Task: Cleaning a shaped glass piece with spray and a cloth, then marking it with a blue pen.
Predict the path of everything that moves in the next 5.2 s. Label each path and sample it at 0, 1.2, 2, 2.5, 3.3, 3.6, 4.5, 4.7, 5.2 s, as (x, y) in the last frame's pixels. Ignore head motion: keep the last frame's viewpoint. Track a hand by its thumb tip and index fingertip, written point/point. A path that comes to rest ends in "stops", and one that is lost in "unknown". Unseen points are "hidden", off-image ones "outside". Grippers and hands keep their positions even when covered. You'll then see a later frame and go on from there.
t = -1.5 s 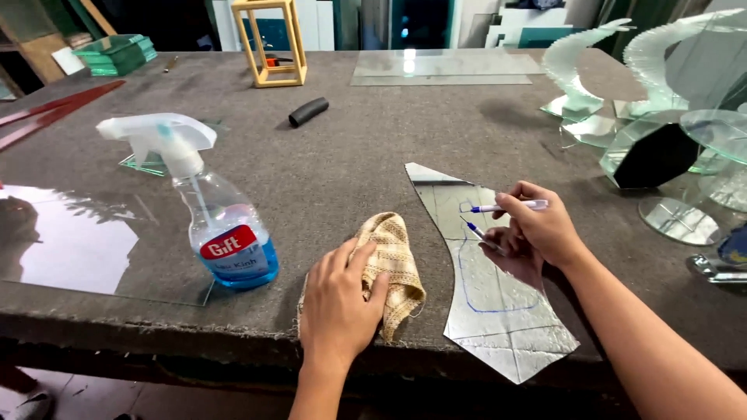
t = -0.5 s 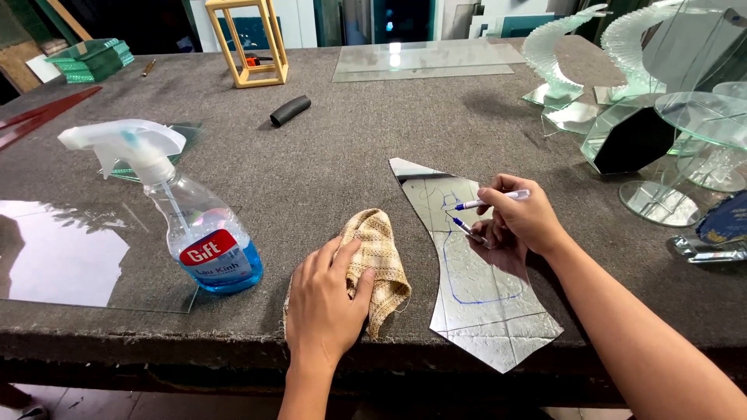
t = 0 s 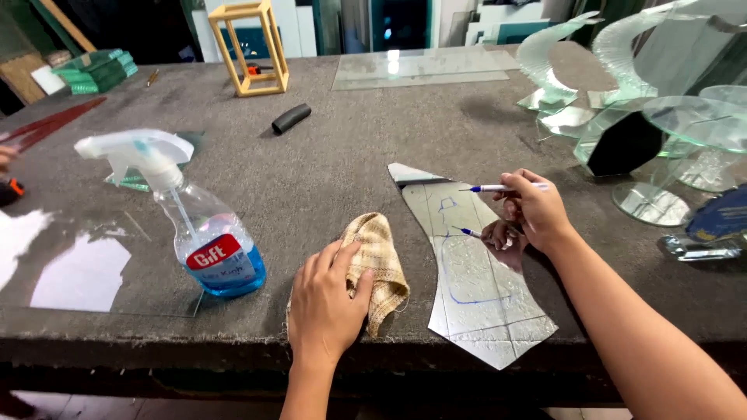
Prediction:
blue and white pen: (505, 188) (555, 198) (547, 203) (542, 203) (540, 204) (535, 203) (467, 176) stops
beige plaid cloth: (361, 274) (361, 274) (361, 274) (361, 274) (361, 274) (361, 274) (361, 274) (361, 274) (346, 296)
right hand: (503, 177)/(512, 189) (558, 184)/(560, 195) (547, 188)/(548, 199) (542, 187)/(548, 202) (545, 189)/(541, 201) (544, 188)/(534, 199) (459, 165)/(456, 173) stops

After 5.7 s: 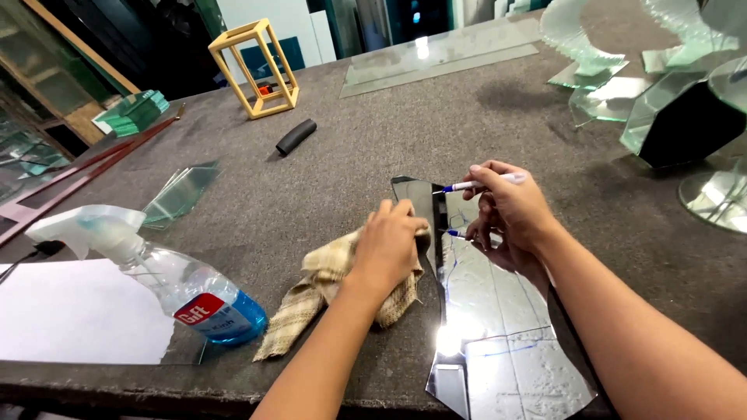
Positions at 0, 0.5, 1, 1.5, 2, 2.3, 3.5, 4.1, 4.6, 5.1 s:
blue and white pen: (482, 183) (480, 184) (487, 192) (500, 193) (483, 203) (478, 206) (473, 208) (471, 210) (464, 215) (469, 213)
beige plaid cloth: (348, 280) (354, 263) (356, 273) (327, 299) (336, 288) (336, 287) (333, 292) (333, 292) (333, 291) (331, 297)
left hand: (406, 239)/(420, 239) (414, 224)/(418, 230) (417, 240)/(435, 242) (345, 260)/(349, 249) (351, 253)/(357, 247) stops
right hand: (471, 168)/(469, 178) (472, 167)/(468, 181) (477, 177)/(472, 188) (475, 180)/(483, 195) (466, 198)/(470, 209) (458, 199)/(461, 211) (454, 204)/(457, 212) (450, 209)/(453, 216) (444, 214)/(447, 223) (450, 208)/(456, 225)

